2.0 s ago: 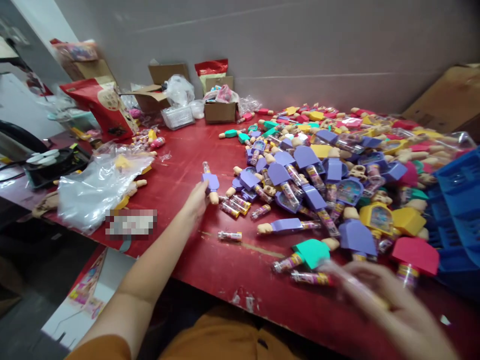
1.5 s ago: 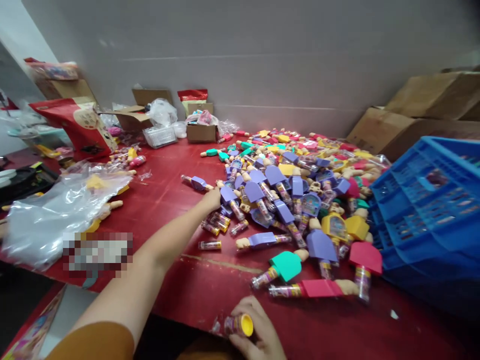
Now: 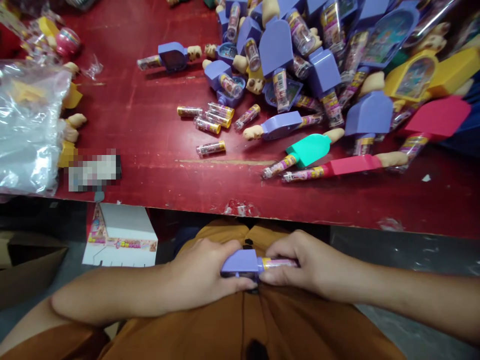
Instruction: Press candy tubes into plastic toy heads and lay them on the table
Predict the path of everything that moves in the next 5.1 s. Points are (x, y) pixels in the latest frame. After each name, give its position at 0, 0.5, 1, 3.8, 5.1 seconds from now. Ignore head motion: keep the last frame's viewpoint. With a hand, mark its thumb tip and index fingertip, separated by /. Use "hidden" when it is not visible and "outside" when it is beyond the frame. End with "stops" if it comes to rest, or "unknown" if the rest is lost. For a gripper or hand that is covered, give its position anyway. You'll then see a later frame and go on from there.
purple toy head: (241, 265) (244, 270) (247, 257) hidden hidden
candy tube with yellow cap: (279, 264) (281, 277) (281, 263) hidden hidden
purple toy head: hidden hidden hidden (211, 222) (241, 219)
left hand: (255, 284)/(239, 269) (258, 290)/(247, 270) (255, 278)/(241, 254) (223, 231)/(226, 212) (238, 220)/(240, 210)
right hand: (261, 276)/(279, 281) (272, 285)/(279, 279) (272, 270)/(277, 263) unknown

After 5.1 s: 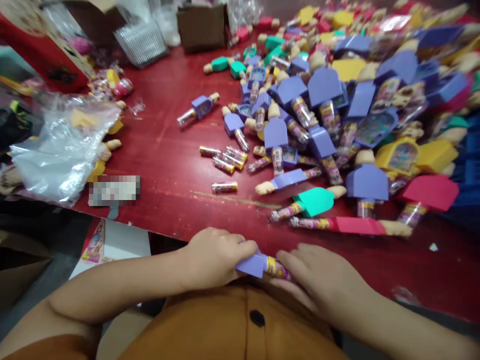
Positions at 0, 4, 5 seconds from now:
purple toy head: hidden (258, 250) (256, 336)
candy tube with yellow cap: hidden (332, 262) (303, 349)
left hand: (247, 263)/(250, 253) (304, 283)/(284, 250) outside/(259, 356)
right hand: (270, 275)/(278, 278) (364, 292)/(342, 262) outside

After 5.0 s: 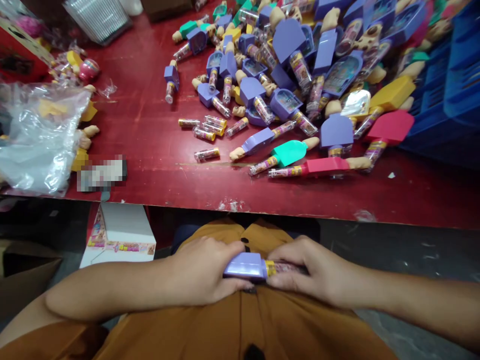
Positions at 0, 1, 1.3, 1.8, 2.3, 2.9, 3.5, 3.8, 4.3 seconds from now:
purple toy head: (245, 266) (254, 139) stops
candy tube with yellow cap: (283, 269) (286, 135) (286, 135) (286, 135) (286, 135) (286, 135) (286, 135) (286, 135) hidden
purple toy head: hidden hidden hidden outside (216, 161) (227, 208) (230, 221) (232, 192) (238, 83)
candy tube with yellow cap: hidden hidden hidden hidden hidden (257, 196) (252, 214) (258, 189) hidden
left hand: (251, 283)/(239, 264) (210, 5)/(215, 2) unknown

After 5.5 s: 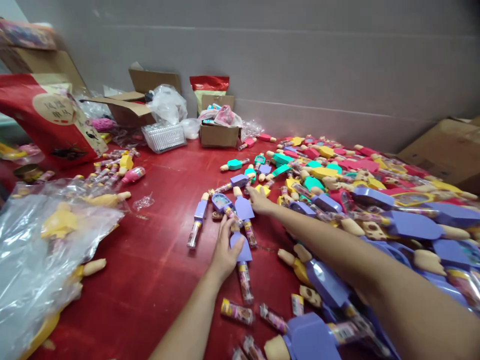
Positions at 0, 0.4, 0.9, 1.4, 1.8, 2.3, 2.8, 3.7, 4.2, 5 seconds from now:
candy tube with yellow cap: hidden hidden hidden hidden (256, 255) outside hidden hidden hidden outside
left hand: (239, 236)/(233, 219) (240, 242)/(241, 227) (236, 240)/(233, 230) (226, 235)/(229, 234) (224, 235)/(228, 235) (224, 237)/(226, 232) outside outside unknown
right hand: (246, 198)/(249, 186) outside (308, 342)/(290, 324) (257, 250)/(258, 247) (253, 266)/(254, 264) outside unknown

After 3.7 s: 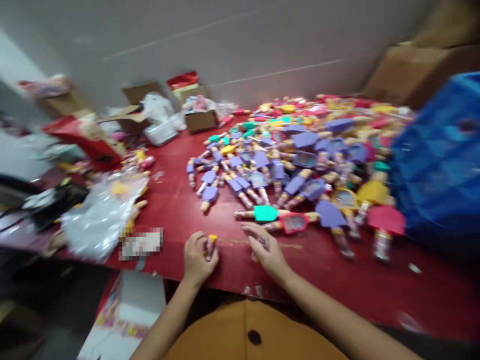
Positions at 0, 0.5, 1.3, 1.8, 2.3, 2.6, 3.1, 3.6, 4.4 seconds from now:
yellow toy head: hidden hidden hidden hidden hidden hidden hidden (182, 211) (241, 278)
candy tube with yellow cap: (259, 244) (208, 263) (191, 222) (197, 217) (203, 217) (203, 216) (176, 266) (213, 222) (290, 266)
left hand: (212, 249)/(208, 241) (182, 252)/(182, 245) (168, 227)/(169, 224) (142, 195)/(145, 191) unknown
right hand: (247, 235)/(240, 227) (186, 251)/(183, 243) (166, 225)/(163, 225) (176, 211)/(176, 212) (176, 208)/(177, 210) (174, 212)/(178, 214) (149, 248)/(145, 251) (183, 209)/(185, 202) (259, 273)/(258, 260)

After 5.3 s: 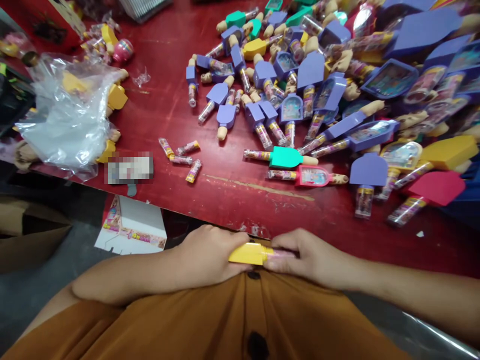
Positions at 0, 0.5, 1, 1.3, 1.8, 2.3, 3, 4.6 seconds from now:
yellow toy head: (247, 254) (249, 229) (281, 154) (302, 106) (293, 128) stops
candy tube with yellow cap: (280, 255) (269, 232) (297, 171) (315, 132) (310, 152) stops
candy tube with yellow cap: (188, 148) (188, 148) (188, 148) (188, 148) (184, 142) (265, 178) (290, 201) hidden
left hand: (250, 263)/(245, 245) (227, 217)/(232, 214) (178, 155)/(176, 143) (98, 132)/(100, 131) (96, 131)/(106, 132) unknown
right hand: (265, 260)/(282, 266) (247, 227)/(258, 247) unknown

